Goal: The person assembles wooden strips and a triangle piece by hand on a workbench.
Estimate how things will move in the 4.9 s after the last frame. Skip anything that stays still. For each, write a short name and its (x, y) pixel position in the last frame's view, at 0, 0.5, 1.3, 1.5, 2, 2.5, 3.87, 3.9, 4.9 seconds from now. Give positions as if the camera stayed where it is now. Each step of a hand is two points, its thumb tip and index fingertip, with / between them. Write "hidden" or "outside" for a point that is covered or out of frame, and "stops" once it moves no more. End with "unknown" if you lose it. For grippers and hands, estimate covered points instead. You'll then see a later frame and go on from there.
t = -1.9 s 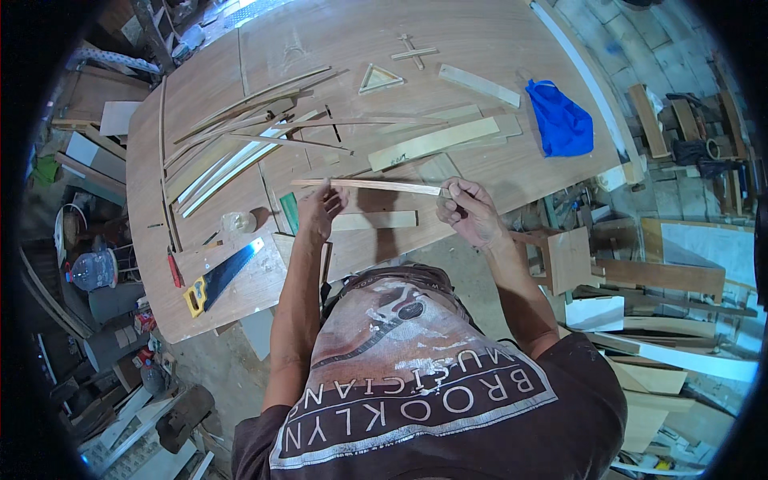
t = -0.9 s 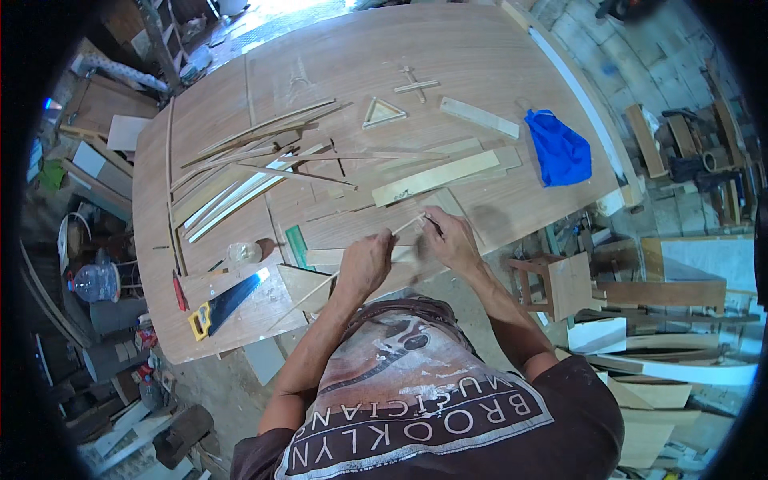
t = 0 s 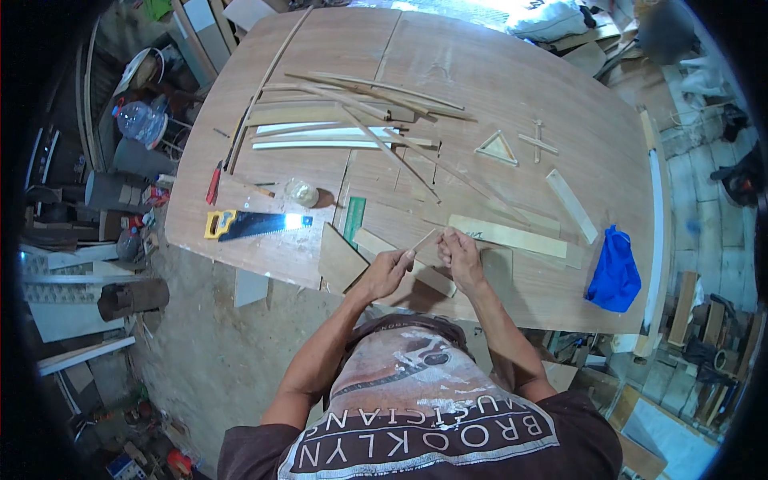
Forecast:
long thin wooden strip: (386, 265) (399, 254) (391, 279) (468, 233) (496, 172) stops
angular plywood piece: (340, 260) (340, 260) (340, 260) (340, 260) (342, 255) (346, 253) (309, 276) (308, 276) (341, 246)
green plastic ruler: (354, 222) (354, 222) (354, 222) (354, 222) (354, 222) (354, 222) (371, 218) (371, 212) (344, 182)
left hand: (411, 252)/(405, 269) (421, 244)/(412, 260) (446, 248)/(437, 252) (429, 249)/(425, 233) (348, 276)/(324, 261) (350, 269)/(319, 253) (306, 280)/(300, 268) (307, 279)/(299, 265) (327, 250)/(318, 237)
right hand: (448, 227)/(439, 244) (453, 219)/(442, 235) (467, 232)/(459, 239) (520, 219)/(517, 222) (553, 216)/(556, 219) (432, 284)/(437, 264) (397, 249)/(401, 241) (400, 238)/(402, 231) (491, 293)/(512, 281)

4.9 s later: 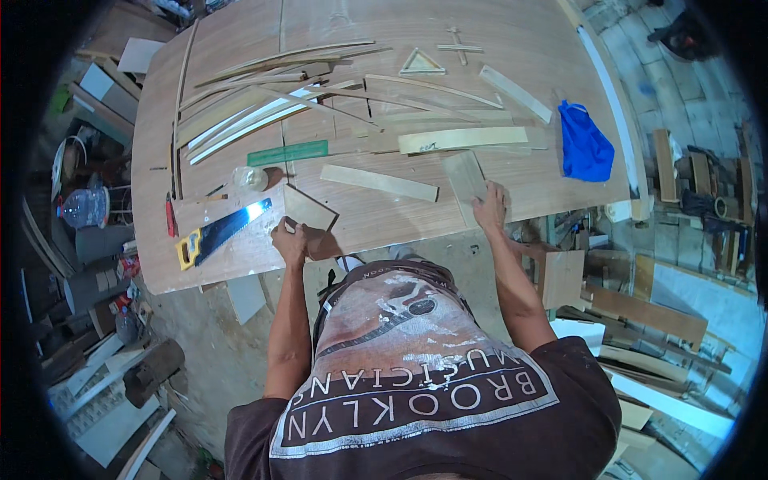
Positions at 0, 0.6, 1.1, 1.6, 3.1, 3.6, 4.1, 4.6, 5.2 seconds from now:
wooden sanding block with red sandpaper: (468, 186) (470, 187) (470, 187) (470, 187) (470, 187) (470, 187) (470, 187) (470, 183) (431, 198)
left hand: (299, 223)/(285, 215) (316, 240)/(302, 225) (306, 270)/(291, 258) (310, 245)/(298, 235) (400, 215)/(400, 213) (410, 215)/(412, 213) (418, 208)/(416, 211) (349, 201)/(353, 217) (376, 191)/(368, 179)
right hand: (471, 200)/(486, 182) (423, 198)/(425, 180) (434, 172)/(439, 168) (412, 199)/(412, 198) (405, 213)/(411, 213) (415, 207)/(405, 220) (425, 206)/(412, 214) (463, 211)/(481, 184) (466, 191)/(427, 195)

